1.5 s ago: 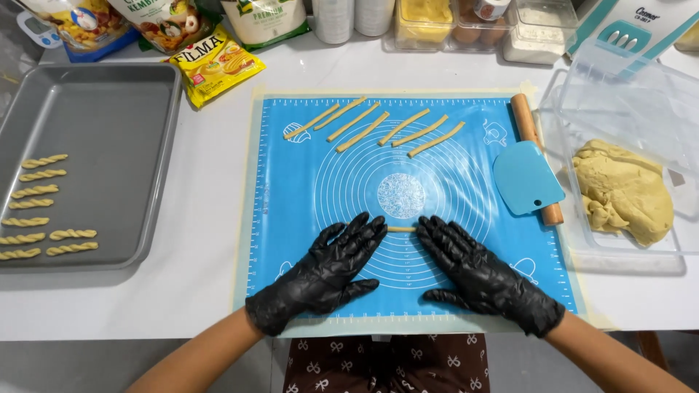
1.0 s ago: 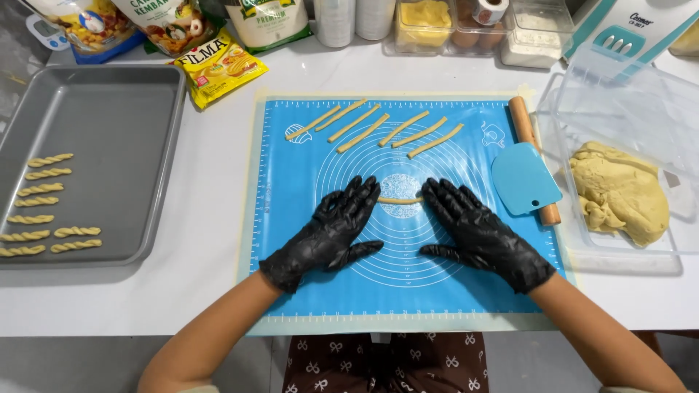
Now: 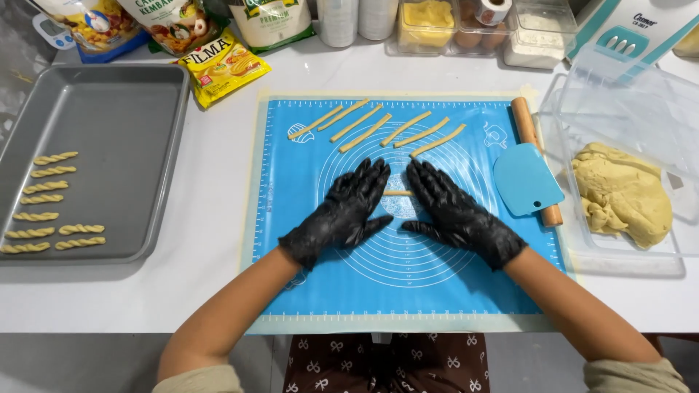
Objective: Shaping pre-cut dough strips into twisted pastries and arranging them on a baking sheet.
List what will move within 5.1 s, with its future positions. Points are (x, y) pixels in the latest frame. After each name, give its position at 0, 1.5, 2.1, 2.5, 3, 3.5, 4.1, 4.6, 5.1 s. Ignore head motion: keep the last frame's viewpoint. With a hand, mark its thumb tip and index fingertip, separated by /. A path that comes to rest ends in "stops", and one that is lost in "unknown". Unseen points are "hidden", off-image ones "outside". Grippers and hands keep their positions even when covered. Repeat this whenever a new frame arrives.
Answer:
yellow dough strip: (398, 193) (398, 209) (405, 235) (407, 238) (407, 236) (407, 238) (405, 234) stops
left hand: (392, 226)/(389, 172) (354, 216)/(379, 187) (358, 241)/(383, 216) (389, 268)/(386, 208) (410, 256)/(399, 197) (409, 257)/(398, 200) (409, 241)/(393, 189) (402, 265)/(391, 206) (405, 268)/(393, 210)
right hand: (402, 230)/(402, 172) (432, 221)/(428, 204) (439, 241)/(436, 228) (438, 282)/(443, 223) (417, 309)/(420, 247) (416, 313)/(423, 253) (435, 282)/(420, 238) (417, 292)/(419, 232) (417, 288)/(421, 231)

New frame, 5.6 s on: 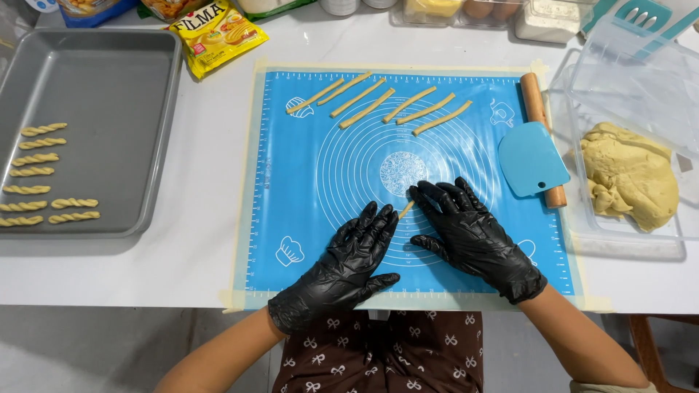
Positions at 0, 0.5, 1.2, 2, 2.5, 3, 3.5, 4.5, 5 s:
yellow dough strip: (405, 210) (397, 211) (388, 214) (394, 211) (395, 205) (395, 208) (404, 201) (405, 176) (406, 147)
left hand: (404, 281)/(398, 221) (390, 287)/(388, 232) (372, 277)/(371, 231) (396, 289)/(414, 257) (387, 279)/(400, 246) (392, 282)/(412, 251) (413, 254)/(438, 242) (417, 227)/(431, 214) (409, 104)/(413, 94)
right hand: (414, 240)/(412, 193) (412, 243)/(409, 191) (423, 227)/(412, 182) (408, 205)/(389, 175) (419, 198)/(400, 173) (405, 195)/(383, 173) (400, 182)/(379, 169) (406, 163)/(397, 154) (425, 118)/(417, 94)

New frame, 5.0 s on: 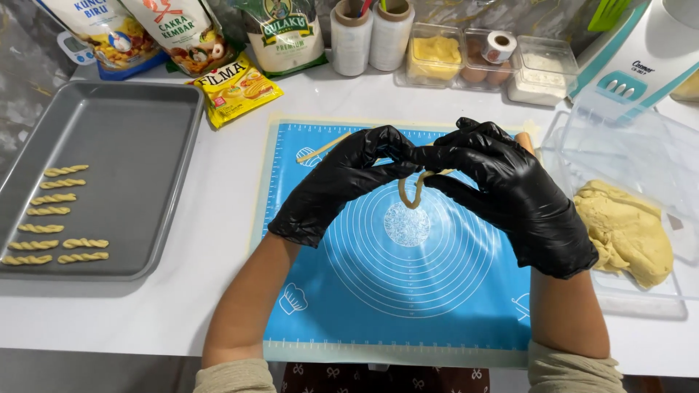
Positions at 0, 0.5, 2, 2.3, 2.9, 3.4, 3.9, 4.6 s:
yellow dough strip: (411, 205) (408, 188) (423, 169) (421, 169) (422, 164) (420, 164) (422, 158) (232, 226)
left hand: (414, 167)/(418, 158) (415, 168)/(425, 153) (413, 177)/(418, 155) (409, 171)/(412, 157) (403, 172)/(410, 148) (406, 163)/(414, 154) (406, 164)/(409, 148) (240, 225)/(241, 215)
right hand: (429, 180)/(422, 160) (431, 171)/(427, 161) (452, 189)/(453, 170) (449, 182)/(452, 170) (457, 179)/(461, 172) (452, 178)/(446, 159) (452, 173)/(442, 145) (266, 233)/(248, 227)

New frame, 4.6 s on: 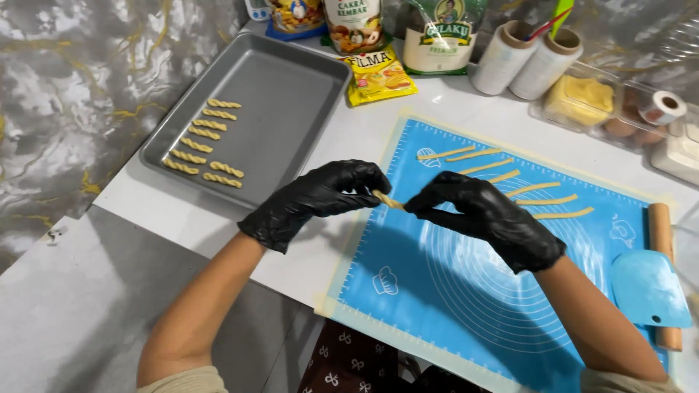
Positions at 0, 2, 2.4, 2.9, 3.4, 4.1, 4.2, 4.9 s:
yellow dough strip: (389, 201) (229, 153) (235, 158) stops
left hand: (388, 202)/(391, 193) (210, 139)/(211, 143) (211, 152)/(212, 146) (200, 143)/(210, 135) (407, 168)/(420, 151) (418, 144)/(440, 132) (427, 146)/(442, 132) (441, 136)/(450, 120)
right hand: (421, 218)/(411, 207) (239, 152)/(239, 152) (251, 162)/(246, 146) (439, 170)/(426, 153) (535, 192)/(524, 179) (555, 301)/(533, 288) (563, 288)/(542, 276) (576, 295)/(555, 283)

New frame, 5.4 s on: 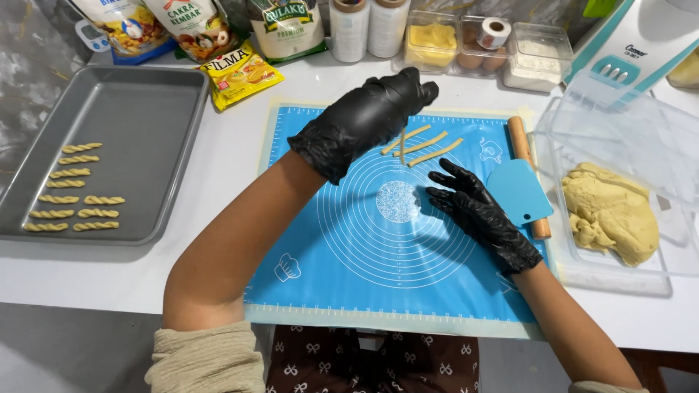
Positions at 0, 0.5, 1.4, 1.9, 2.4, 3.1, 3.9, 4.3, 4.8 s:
yellow dough strip: (402, 140) (400, 215) (388, 218) (385, 219) (385, 198) (384, 230) (388, 202) (387, 214) (391, 215)
left hand: (414, 95)/(426, 92) (378, 202)/(383, 205) (384, 260)/(387, 207) (368, 264)/(380, 217) (384, 238)/(385, 184) (371, 283)/(383, 232) (370, 238)/(383, 194) (342, 258)/(357, 215) (349, 213)/(353, 210)
right hand: (455, 195)/(441, 164) (426, 224)/(419, 208) (405, 249)/(391, 213) (408, 257)/(391, 223) (391, 236)/(386, 188) (394, 290)/(383, 238) (400, 226)/(385, 194) (421, 233)/(405, 205) (419, 217)/(419, 209)

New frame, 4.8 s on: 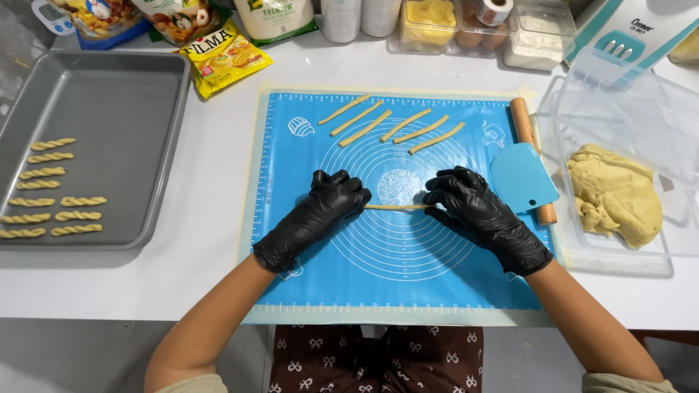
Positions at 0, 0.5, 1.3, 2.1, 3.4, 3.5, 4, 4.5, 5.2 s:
yellow dough strip: (395, 206) (395, 229) (399, 232) (402, 230) (400, 229) (400, 229) (399, 229) (393, 230) (386, 230)
left hand: (352, 206)/(357, 203) (361, 246)/(365, 213) (398, 264)/(391, 202) (402, 254)/(393, 195) (395, 261)/(394, 202) (392, 262)/(394, 203) (396, 275)/(394, 213) (382, 277)/(381, 221) (363, 292)/(360, 240)
right hand: (425, 208)/(426, 199) (430, 236)/(423, 217) (411, 296)/(417, 239) (414, 298)/(421, 241) (414, 287)/(417, 236) (413, 288)/(417, 238) (410, 277)/(415, 225) (417, 267)/(418, 219) (419, 261)/(414, 212)

